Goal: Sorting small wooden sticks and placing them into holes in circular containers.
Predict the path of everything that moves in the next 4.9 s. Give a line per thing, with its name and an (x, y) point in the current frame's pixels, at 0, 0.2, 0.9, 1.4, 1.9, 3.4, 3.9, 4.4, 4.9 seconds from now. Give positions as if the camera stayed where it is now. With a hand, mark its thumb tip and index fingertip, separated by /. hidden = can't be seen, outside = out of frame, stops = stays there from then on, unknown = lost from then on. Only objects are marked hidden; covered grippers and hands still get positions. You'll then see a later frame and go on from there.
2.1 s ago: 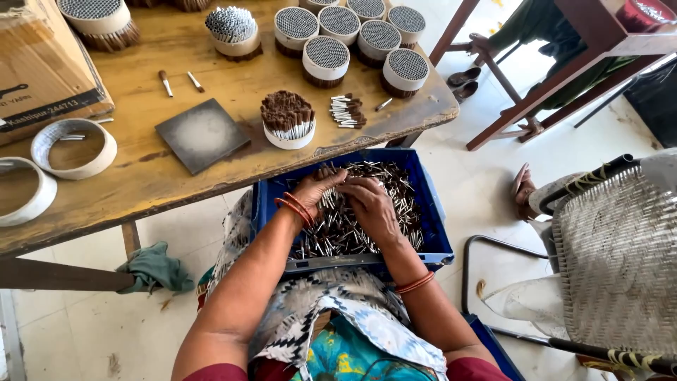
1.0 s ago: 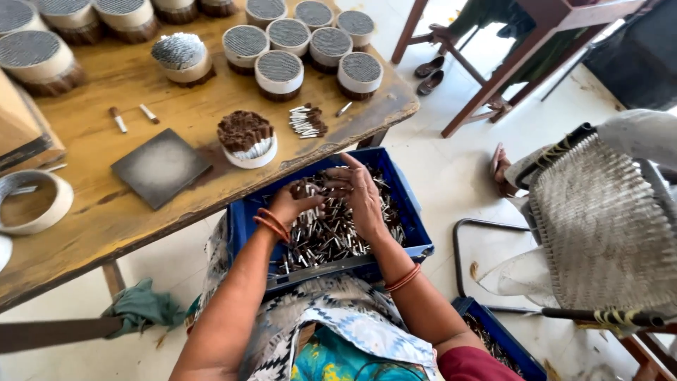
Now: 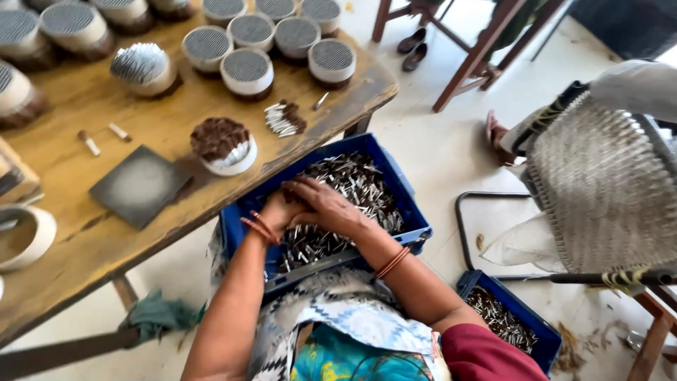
left hand: (308, 206)/(310, 196) (309, 202)/(307, 196) (294, 182)/(299, 186) (295, 189)/(298, 183) (308, 199)/(303, 192) (305, 196)/(300, 188) (313, 209)/(316, 197) (310, 201)/(307, 187) (295, 184)/(299, 182)
right hand: (292, 223)/(285, 181) (305, 202)/(295, 191) (298, 224)/(278, 217) (290, 225)/(284, 198) (303, 201)/(298, 193) (301, 204)/(292, 194) (288, 229)/(278, 184) (292, 221)/(292, 178) (305, 197)/(301, 190)

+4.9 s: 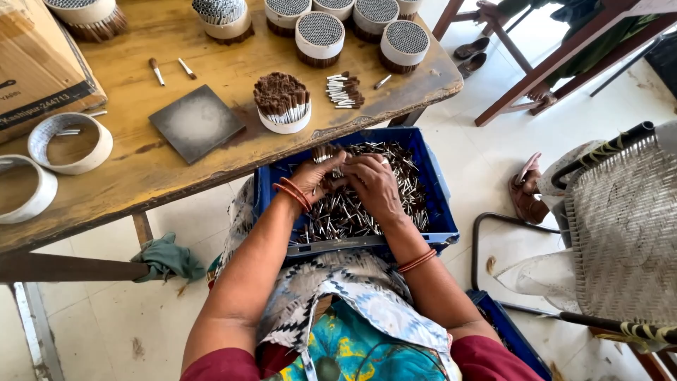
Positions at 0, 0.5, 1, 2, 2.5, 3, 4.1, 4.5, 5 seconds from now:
bunch of small white sticks with brown bristles: (329, 166) (334, 169) (332, 167) (336, 168) (338, 171) (331, 165) (331, 169) (341, 174) (339, 172)
left hand: (340, 156)/(343, 155) (344, 162)/(343, 158) (340, 157)/(339, 150) (348, 178)/(344, 164) (354, 183)/(358, 169) (345, 170)/(342, 155) (333, 157)/(336, 151) (348, 165)/(355, 163) (347, 181)/(341, 160)
right hand: (351, 170)/(350, 163) (355, 168)/(353, 160) (359, 164)/(366, 149) (347, 173)/(347, 158) (338, 193)/(336, 150) (352, 175)/(350, 163) (335, 192)/(320, 182) (358, 161)/(355, 155) (337, 179)/(333, 163)

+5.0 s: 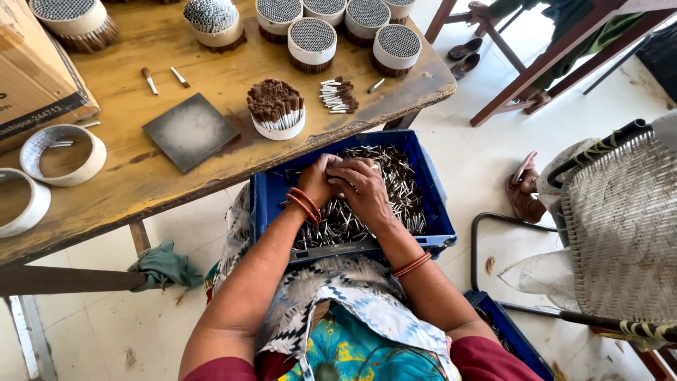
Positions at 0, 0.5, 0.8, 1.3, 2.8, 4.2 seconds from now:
left hand: (344, 184)/(338, 163) (338, 177)/(336, 168) (338, 184)/(338, 176) (346, 177)/(346, 168) (349, 192)/(352, 176) (349, 191)/(354, 178)
right hand: (334, 182)/(330, 166) (333, 189)/(329, 179) (334, 187)/(328, 180) (341, 178)/(342, 168) (328, 205)/(327, 159) (329, 204)/(325, 162)

